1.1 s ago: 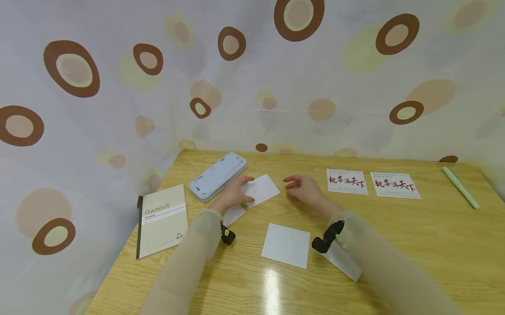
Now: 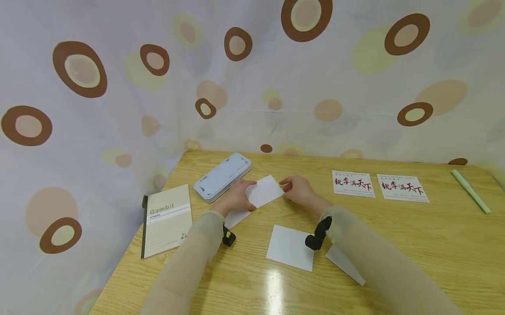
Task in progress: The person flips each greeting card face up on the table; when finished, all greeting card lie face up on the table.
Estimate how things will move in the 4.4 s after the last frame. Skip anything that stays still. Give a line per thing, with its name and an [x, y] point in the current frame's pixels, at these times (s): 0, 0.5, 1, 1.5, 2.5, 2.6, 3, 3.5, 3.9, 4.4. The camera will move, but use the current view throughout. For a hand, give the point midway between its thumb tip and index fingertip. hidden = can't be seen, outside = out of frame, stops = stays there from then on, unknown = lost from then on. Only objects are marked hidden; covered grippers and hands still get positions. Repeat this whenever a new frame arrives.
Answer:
white greeting card with red calligraphy: [264, 191] [264, 191] [264, 191] [267, 191] [276, 187] [277, 186] [280, 184] [279, 185] [282, 185] [293, 183]
left hand: [263, 194] [263, 194] [264, 194] [267, 195] [273, 188] [274, 187] [275, 182] [271, 177] [274, 176] [281, 181]
right hand: [287, 189] [286, 190] [286, 189] [288, 188] [297, 183] [298, 182] [301, 180] [302, 181] [307, 182] [316, 181]

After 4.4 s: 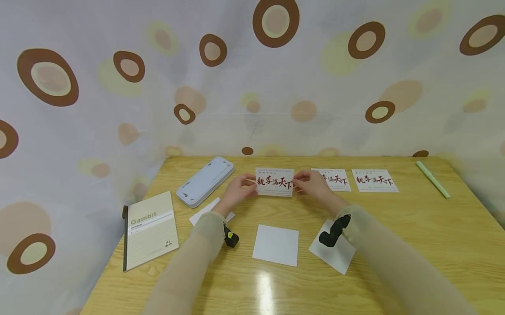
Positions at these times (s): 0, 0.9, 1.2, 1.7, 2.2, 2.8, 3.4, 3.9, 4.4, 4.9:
white greeting card with red calligraphy: [275, 182] [284, 179] [288, 178] stops
left hand: [263, 181] [272, 176] [276, 177] [277, 177] [279, 177] [279, 177] [279, 177] [279, 177] [277, 178] [283, 182]
right hand: [297, 180] [306, 175] [309, 174] [310, 174] [312, 173] [313, 173] [312, 175] [311, 176] [312, 176] [314, 182]

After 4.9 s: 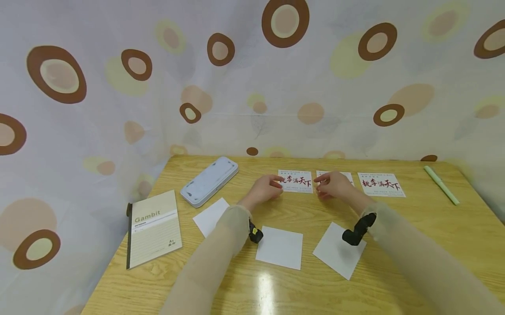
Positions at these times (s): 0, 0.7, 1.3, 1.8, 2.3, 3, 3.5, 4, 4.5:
white greeting card with red calligraphy: [339, 249] [339, 249] [339, 249] [339, 249] [339, 249] [340, 251] [343, 246] [346, 242] [351, 234]
left hand: [288, 184] [299, 196] [317, 212] [327, 231] [329, 241] [328, 239] [328, 235] [328, 233] [329, 225]
right hand: [319, 184] [329, 194] [336, 203] [344, 211] [348, 216] [346, 219] [345, 221] [350, 220] [359, 218]

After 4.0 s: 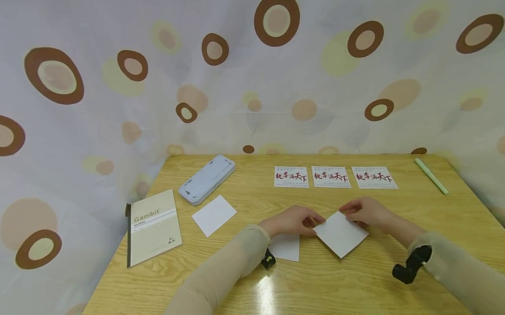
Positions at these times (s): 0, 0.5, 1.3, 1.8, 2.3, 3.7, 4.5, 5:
white greeting card with red calligraphy: [341, 234] [346, 226] [338, 207] [333, 200] [331, 203] [331, 228] [333, 219] [343, 210]
left hand: [324, 225] [324, 218] [319, 204] [316, 201] [314, 200] [324, 207] [323, 203] [327, 203]
right hand: [345, 213] [353, 211] [355, 200] [355, 195] [351, 202] [346, 215] [351, 215] [359, 210]

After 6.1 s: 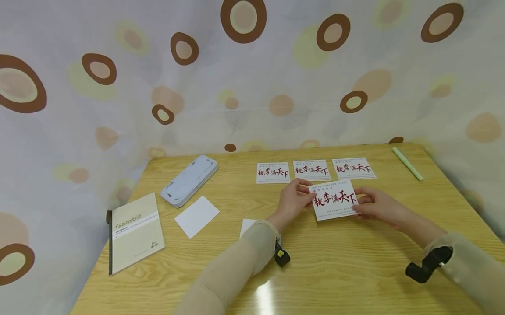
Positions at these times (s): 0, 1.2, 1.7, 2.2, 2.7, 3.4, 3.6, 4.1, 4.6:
white greeting card with red calligraphy: [334, 199] [358, 199] [367, 199] [369, 198] [366, 197] stops
left hand: [318, 189] [339, 190] [346, 193] stops
right hand: [352, 199] [375, 196] [385, 197] [387, 195] stops

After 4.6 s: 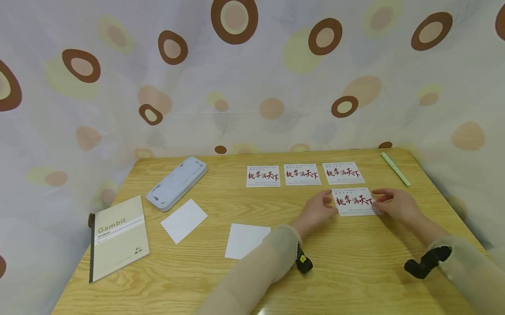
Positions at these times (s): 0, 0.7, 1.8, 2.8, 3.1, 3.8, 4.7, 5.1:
left hand: [337, 199] [308, 199] [258, 216] [249, 224] stops
right hand: [373, 197] [349, 197] [297, 200] [276, 210] [272, 213] stops

